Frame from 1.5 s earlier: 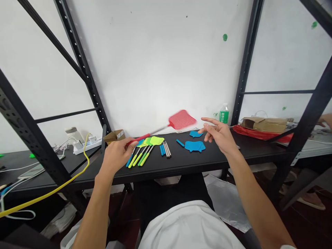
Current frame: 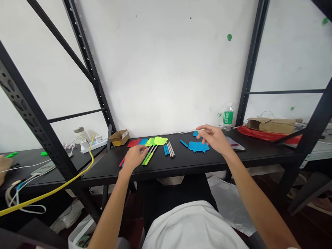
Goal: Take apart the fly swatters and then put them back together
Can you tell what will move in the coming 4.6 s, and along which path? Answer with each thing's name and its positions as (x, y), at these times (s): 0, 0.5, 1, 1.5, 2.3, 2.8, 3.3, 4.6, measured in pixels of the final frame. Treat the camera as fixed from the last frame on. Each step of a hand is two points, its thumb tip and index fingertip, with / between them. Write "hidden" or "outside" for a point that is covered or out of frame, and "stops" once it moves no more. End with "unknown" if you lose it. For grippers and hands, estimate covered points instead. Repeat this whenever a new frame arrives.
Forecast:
blue swatter handle: (165, 150) (165, 150) (165, 150) (164, 158) (163, 157) (164, 157) (164, 157) (162, 151)
metal swatter rod: (172, 149) (172, 149) (174, 150) (178, 149) (184, 148) (180, 148) (180, 149) (173, 140)
left hand: (148, 150)/(148, 150) (171, 162)/(171, 154) (169, 161)/(169, 158) (164, 160)/(166, 153) (164, 158)/(167, 154) (164, 157)/(167, 154) (164, 159)/(168, 156) (162, 153)/(164, 150)
right hand: (198, 131)/(196, 131) (183, 161)/(180, 154) (178, 156)/(179, 157) (181, 153)/(184, 158) (184, 145)/(184, 147) (186, 143)/(183, 146) (185, 144)/(183, 147) (187, 141)/(185, 142)

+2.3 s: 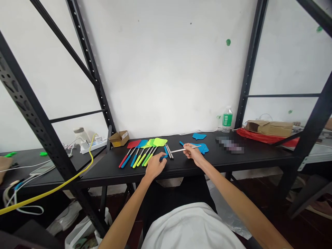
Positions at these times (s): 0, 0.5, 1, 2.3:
metal swatter rod: (184, 149) (180, 149) (180, 150) (173, 141)

